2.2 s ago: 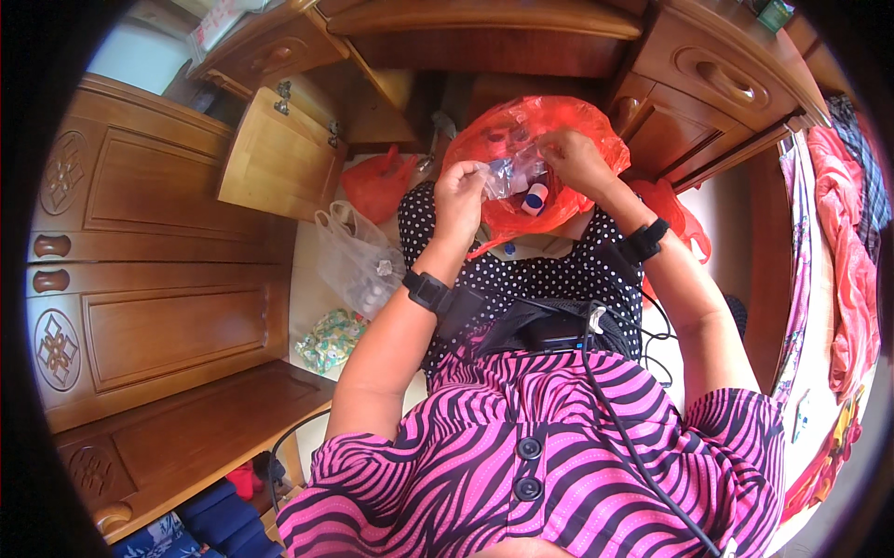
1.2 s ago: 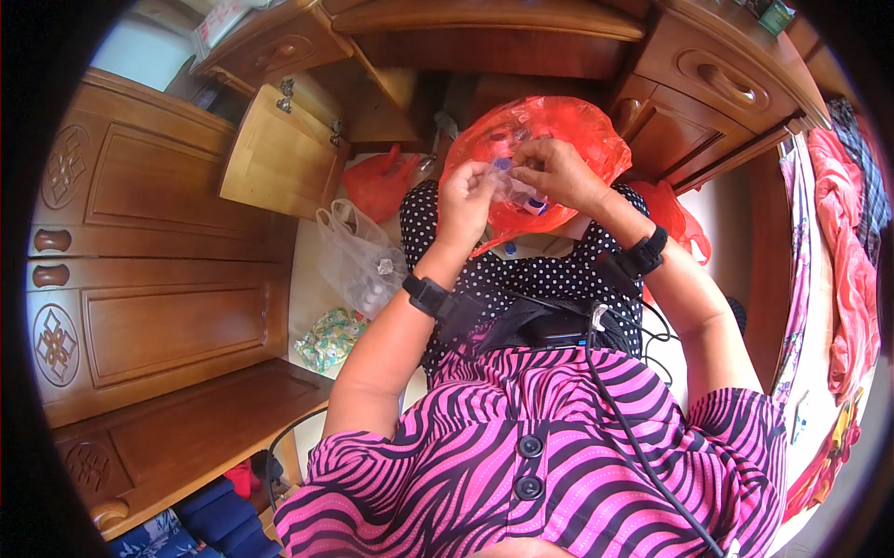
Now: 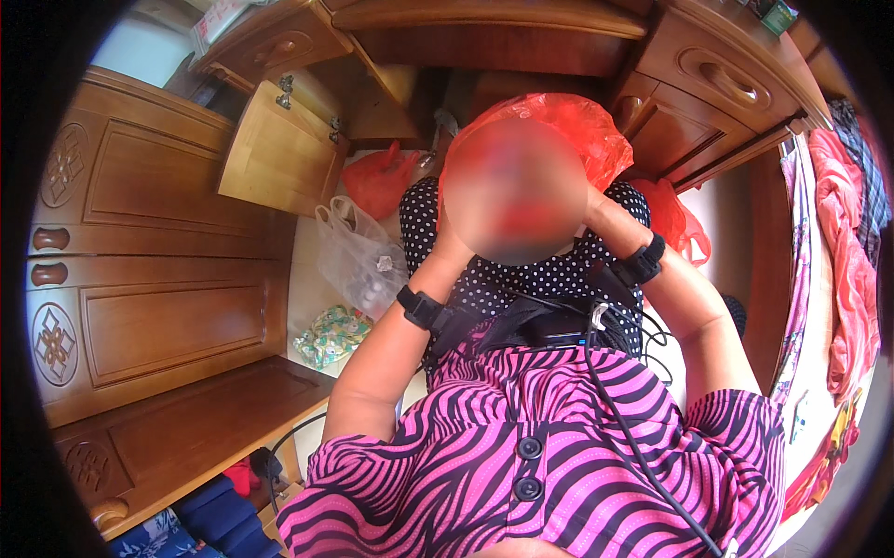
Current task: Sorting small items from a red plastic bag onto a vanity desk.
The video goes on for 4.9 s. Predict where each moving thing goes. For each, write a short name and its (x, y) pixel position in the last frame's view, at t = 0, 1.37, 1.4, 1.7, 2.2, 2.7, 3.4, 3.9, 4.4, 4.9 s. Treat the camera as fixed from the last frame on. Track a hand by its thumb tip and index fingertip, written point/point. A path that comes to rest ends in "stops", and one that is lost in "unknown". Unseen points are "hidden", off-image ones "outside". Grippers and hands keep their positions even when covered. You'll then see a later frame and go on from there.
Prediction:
small clear zip bag: hidden (498, 190) (498, 189) (497, 203) (517, 204) (528, 203) (509, 201) stops
white thread spool with blue ends: hidden (524, 185) (519, 188) (512, 191) (522, 205) (528, 207) (506, 205) stops
left hand: (501, 187)/(503, 185) (490, 202)/(481, 204) (492, 202)/(483, 204) (494, 194)/(501, 190) (508, 204)/(513, 185) (519, 203)/(531, 176) (527, 212)/(519, 170) (506, 188)/(512, 185) (505, 191)/(511, 187) (505, 189)/(505, 191)
right hand: (508, 184)/(513, 185) (532, 190)/(525, 173) (526, 192)/(519, 177) (516, 199)/(515, 182) (521, 213)/(521, 187) (521, 207)/(513, 190) (522, 200)/(522, 202) (524, 200)/(523, 193) (529, 212)/(530, 204) (525, 201)/(526, 186)

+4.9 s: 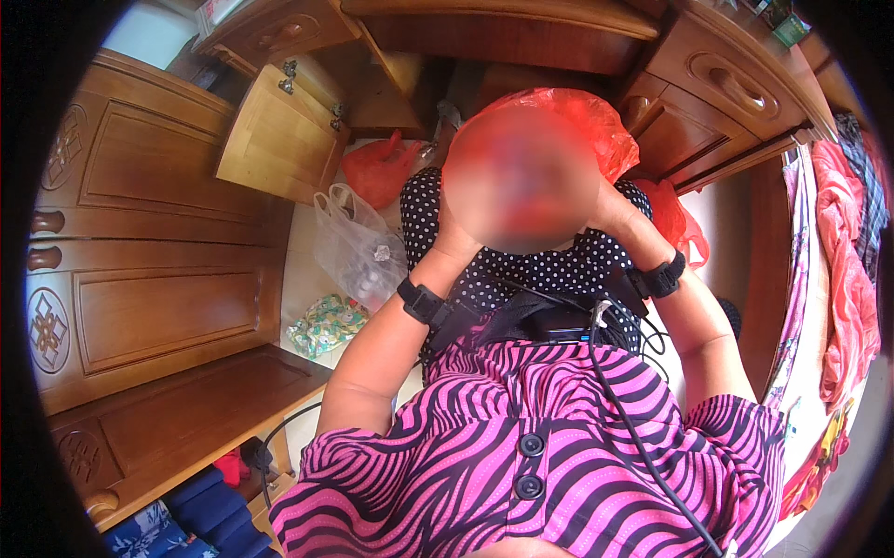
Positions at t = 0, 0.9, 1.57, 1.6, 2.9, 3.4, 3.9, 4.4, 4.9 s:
small clear zip bag: (513, 199) (517, 199) (518, 199) (518, 199) (559, 134) (567, 119) (566, 116) (550, 125) (605, 70)
white thread spool with blue ends: (513, 205) (520, 204) (519, 205) (520, 205) (560, 137) (566, 124) (565, 125) (554, 132) (613, 76)
small clear zip bag: hidden hidden hidden hidden (522, 182) (518, 175) (522, 167) (537, 166) (480, 222)
left hand: (508, 183)/(508, 185) (510, 183)/(506, 185) (512, 186)/(508, 184) (512, 186)/(507, 184) (514, 191)/(516, 198) (503, 179)/(505, 188) (515, 178)/(519, 159) (532, 173)/(543, 177) (488, 199)/(493, 203)
right hand: (528, 196)/(530, 181) (524, 192)/(526, 187) (523, 194)/(526, 188) (523, 194)/(526, 190) (583, 115)/(583, 113) (591, 101)/(591, 100) (580, 98)/(572, 100) (562, 99)/(543, 108) (620, 52)/(603, 63)

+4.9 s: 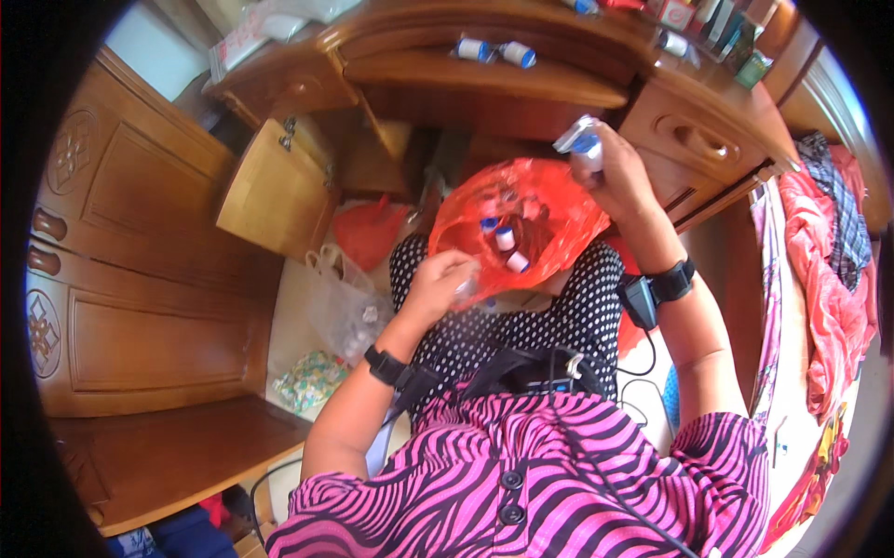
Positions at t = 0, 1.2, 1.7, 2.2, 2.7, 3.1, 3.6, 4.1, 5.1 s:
small clear zip bag: (581, 141) (586, 0) hidden hidden hidden hidden hidden hidden hidden
white thread spool with blue ends: (588, 146) (587, 0) hidden hidden hidden hidden hidden hidden hidden
small clear zip bag: (467, 286) (489, 253) (503, 250) (498, 263) (498, 267) (498, 274) (496, 271) (494, 268) (487, 273)
left hand: (474, 265)/(479, 268) (484, 237)/(485, 224) (491, 262)/(494, 260) (496, 271)/(501, 268) (500, 268)/(502, 273) (496, 268)/(497, 272) (502, 266)/(504, 252) (483, 266)/(476, 264) (477, 266)/(474, 263)
right hand: (594, 123)/(580, 135) (493, 257)/(486, 238) (516, 235)/(514, 246) (503, 254)/(501, 251) (498, 255)/(496, 257) (499, 256)/(498, 258) (511, 264)/(499, 256) (503, 262)/(504, 256) (512, 255)/(507, 241)

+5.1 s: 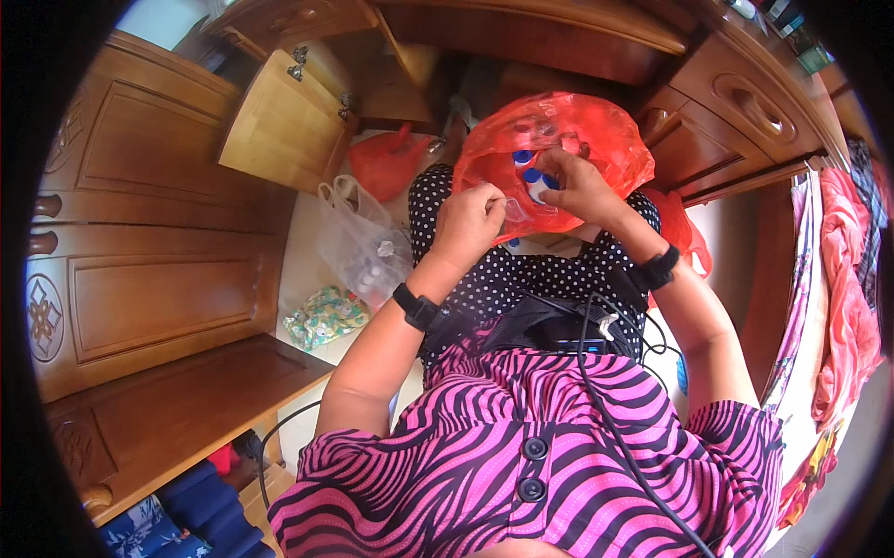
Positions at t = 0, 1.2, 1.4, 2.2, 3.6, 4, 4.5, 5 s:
small clear zip bag: (514, 211) (517, 215) (522, 215) (537, 201) (524, 216) (528, 214) (534, 211) (525, 211)
white thread spool with blue ends: (543, 187) (527, 210) (527, 210) (537, 207) (522, 220) (526, 218) (531, 216) (523, 215)
left hand: (503, 203)/(500, 199) (514, 200)/(516, 196) (518, 197)/(519, 192) (535, 213)/(537, 179) (517, 206)/(515, 205) (523, 206)/(521, 206) (516, 203)/(515, 205) (512, 199)/(513, 199)
right hand: (542, 194)/(537, 178) (525, 219)/(519, 205) (524, 216)/(517, 201) (536, 205)/(536, 196) (541, 214)/(542, 200) (536, 214)/(535, 202) (559, 210)/(561, 207) (545, 206)/(547, 203)

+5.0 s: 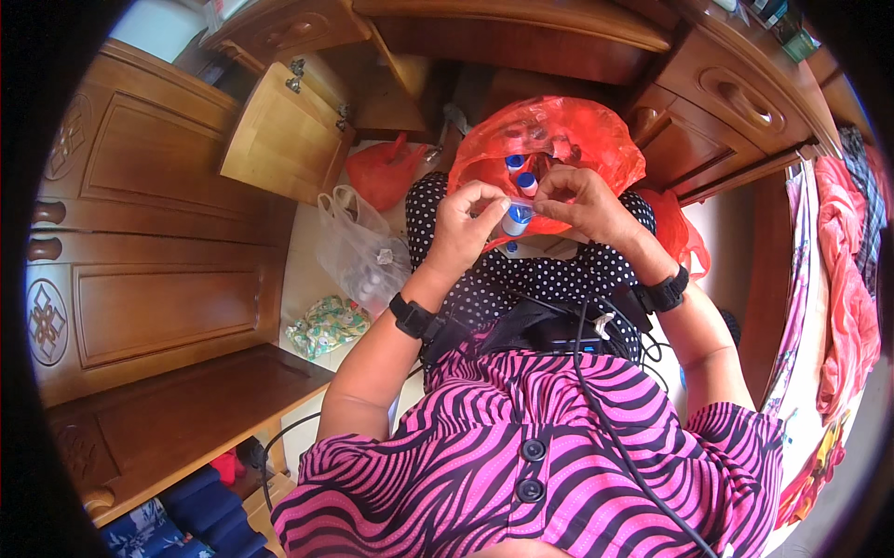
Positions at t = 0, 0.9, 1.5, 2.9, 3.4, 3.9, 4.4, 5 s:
red plastic bag: (546, 159) (546, 159) (546, 159) (550, 162) (553, 165) (560, 165) (553, 162) (559, 176)
small clear zip bag: (518, 215) (529, 223) (497, 14) hidden hidden hidden hidden hidden
white thread spool with blue ends: (517, 219) (526, 228) (498, 18) hidden hidden hidden hidden hidden
left hand: (505, 203)/(506, 204) (527, 214)/(525, 211) (478, 225)/(473, 221) (437, 175)/(418, 159) (542, 174)/(490, 118) (489, 141)/(482, 106) (462, 113)/(460, 80) (484, 133)/(485, 106)
right hand: (539, 209)/(540, 206) (541, 216)/(545, 213) (521, 10)/(522, 21) (581, 143)/(574, 100) (607, 118)/(586, 65) (700, 121)/(676, 53) (704, 113)/(679, 67) (544, 174)/(544, 163)

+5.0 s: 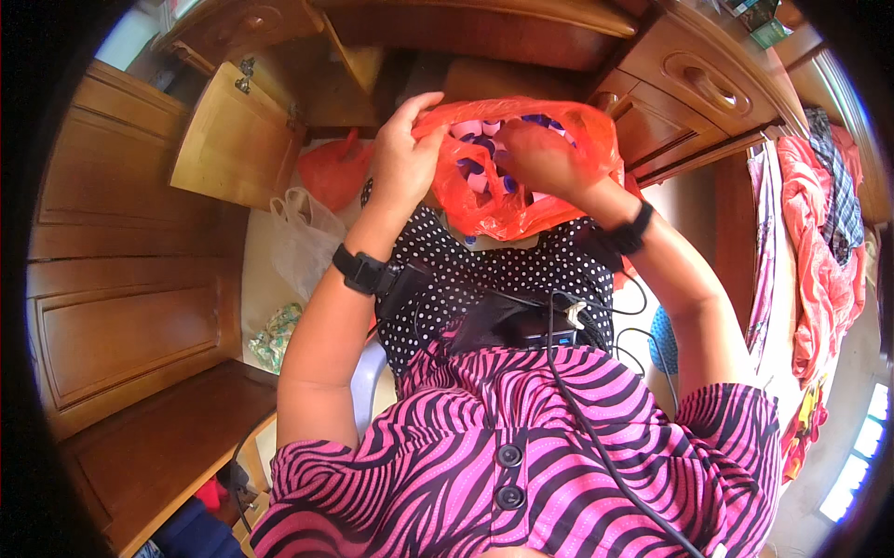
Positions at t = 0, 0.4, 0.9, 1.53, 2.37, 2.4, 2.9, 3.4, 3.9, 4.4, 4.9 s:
small clear zip bag: hidden hidden (521, 234) (469, 209) (504, 243) (504, 243) (497, 229) (487, 224) (479, 230) (473, 215) (480, 217)
white thread spool with blue ends: hidden hidden hidden hidden hidden hidden hidden hidden hidden (495, 184) (497, 213)
left hand: (440, 124)/(441, 96) (433, 132)/(416, 90) (500, 197)/(497, 178) (452, 198)/(455, 203) (491, 229)/(498, 227) (491, 228)/(498, 226) (494, 210)/(492, 210) (475, 217)/(468, 203) (468, 223)/(462, 216) (471, 211)/(459, 212) (477, 205)/(482, 191)
right hand: (503, 164)/(502, 152) (530, 135)/(525, 125) (535, 231)/(513, 220) (562, 143)/(563, 132) (499, 215)/(501, 215) (499, 213)/(502, 212) (492, 208)/(500, 218) (498, 218)/(499, 215) (497, 188)/(492, 177) (501, 196)/(488, 181) (499, 220)/(499, 208)

